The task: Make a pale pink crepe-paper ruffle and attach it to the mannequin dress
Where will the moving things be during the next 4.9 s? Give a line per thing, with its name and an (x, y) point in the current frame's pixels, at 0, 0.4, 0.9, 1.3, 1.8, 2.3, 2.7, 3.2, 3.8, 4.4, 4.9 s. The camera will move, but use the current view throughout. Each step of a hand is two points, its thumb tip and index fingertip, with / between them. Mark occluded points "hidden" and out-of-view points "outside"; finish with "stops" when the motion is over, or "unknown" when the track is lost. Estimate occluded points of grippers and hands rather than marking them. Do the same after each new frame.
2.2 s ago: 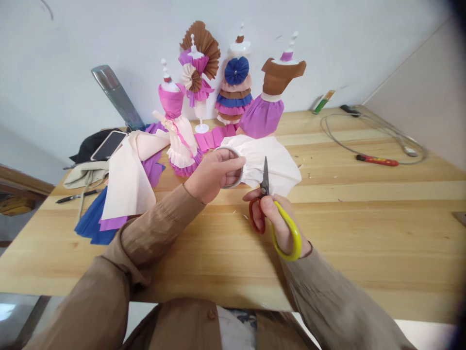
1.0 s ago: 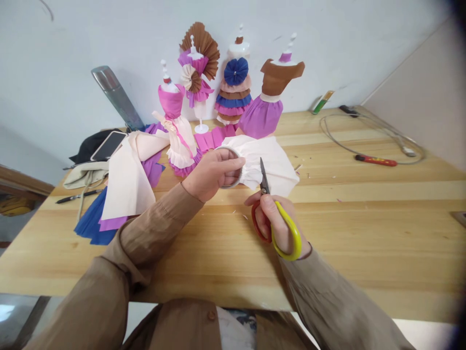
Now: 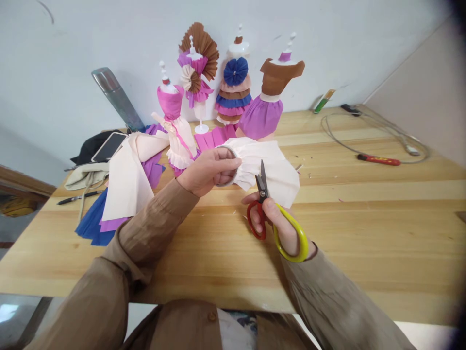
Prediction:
pale pink crepe-paper ruffle on a tape roll: (255, 165) (252, 158) (241, 144) (240, 145) (248, 157) (255, 163) (258, 167) stops
left hand: (255, 162)/(234, 165) (253, 160)/(234, 161) (238, 155)/(233, 156) (240, 159)/(233, 158) (253, 163)/(237, 163) (260, 175)/(245, 171) (265, 179)/(245, 175) (262, 177)/(245, 173) (257, 177)/(246, 174) stops
right hand: (264, 197)/(244, 202) (265, 197)/(242, 202) (259, 204)/(239, 211) (277, 201)/(244, 207) (266, 199)/(244, 205) (267, 199)/(244, 199) (271, 200)/(247, 202) (275, 200)/(249, 202) (275, 199)/(248, 201) (272, 199)/(248, 201) (275, 197)/(251, 204)

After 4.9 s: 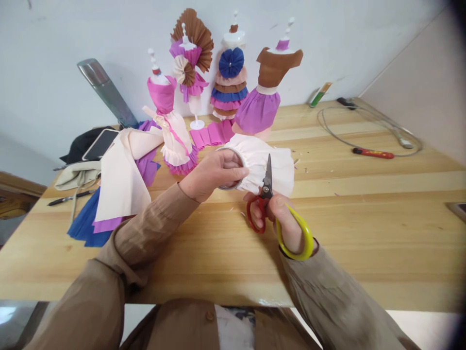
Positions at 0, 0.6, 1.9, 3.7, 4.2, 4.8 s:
right hand: (272, 193)/(248, 201) (273, 194)/(249, 201) (274, 195)/(250, 201) (265, 201)/(247, 205) stops

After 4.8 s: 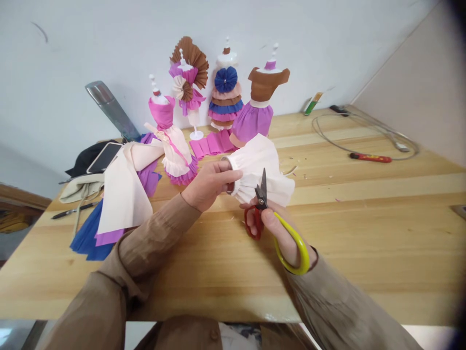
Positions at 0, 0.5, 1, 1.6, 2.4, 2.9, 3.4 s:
left hand: (251, 173)/(246, 178) (257, 175)/(241, 183) (257, 176)/(238, 184) (252, 177)/(240, 183) (252, 176)/(233, 183) (250, 177)/(237, 183) (243, 164)/(232, 171)
right hand: (262, 210)/(243, 208) (261, 208)/(247, 214) (262, 210)/(249, 214) (263, 210)/(249, 216) (262, 208)/(255, 225) (261, 210)/(250, 221) (267, 214)/(245, 215)

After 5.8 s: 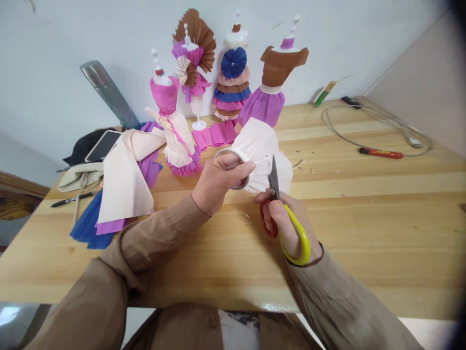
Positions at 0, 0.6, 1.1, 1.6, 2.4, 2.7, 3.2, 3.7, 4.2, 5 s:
left hand: (271, 162)/(247, 177) (269, 161)/(244, 179) (269, 161)/(246, 178) (268, 163)/(252, 172) (271, 166)/(257, 175) (269, 165)/(254, 176) (262, 160)/(249, 172) (240, 145)/(239, 154) (228, 144)/(238, 147) (259, 165)/(249, 173)

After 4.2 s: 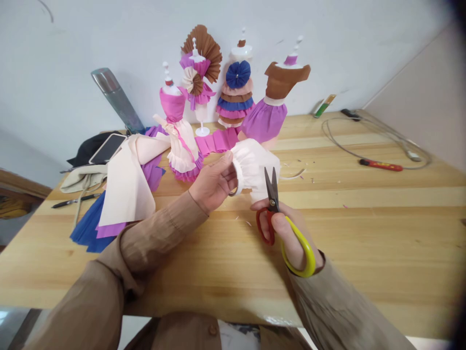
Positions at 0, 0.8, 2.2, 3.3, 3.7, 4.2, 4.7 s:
red and yellow scissors: (275, 207) (275, 208) (287, 204) (304, 180) (298, 179) (300, 184) (312, 216)
pale pink crepe-paper ruffle on a tape roll: (253, 167) (266, 162) (254, 167) (264, 180) (266, 187) (263, 188) (257, 166)
left hand: (233, 152)/(242, 155) (264, 175)/(253, 181) (245, 173)/(255, 167) (261, 199)/(266, 187) (268, 201)/(272, 194) (247, 176)/(260, 178) (234, 148)/(244, 155)
right hand: (271, 214)/(253, 208) (277, 216)/(253, 211) (275, 210)/(262, 200) (277, 190)/(282, 176) (270, 191)/(290, 201) (278, 193)/(285, 198) (308, 234)/(279, 202)

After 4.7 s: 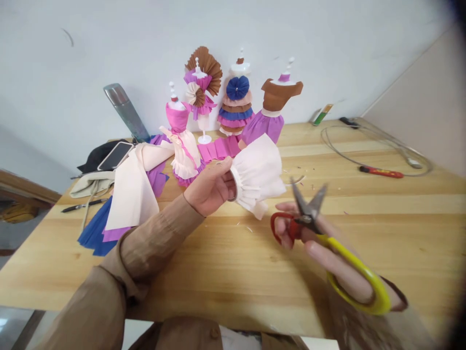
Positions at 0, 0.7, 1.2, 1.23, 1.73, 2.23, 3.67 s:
red and yellow scissors: (309, 222) (272, 217) (273, 216) (273, 215) (272, 215) (274, 216) (276, 218)
pale pink crepe-paper ruffle on a tape roll: (256, 174) (257, 177) (259, 181) stops
left hand: (234, 157)/(244, 163) (239, 157)/(245, 169) (242, 161)/(248, 172) (242, 161)/(247, 173) (238, 165)/(241, 177) (239, 164)/(244, 175) (245, 164)/(240, 180)
right hand: (305, 238)/(278, 208) (278, 222)/(255, 217) (273, 225)/(257, 220) (271, 225)/(257, 221) (270, 225)/(256, 223) (272, 226)/(259, 228) (270, 223)/(266, 239)

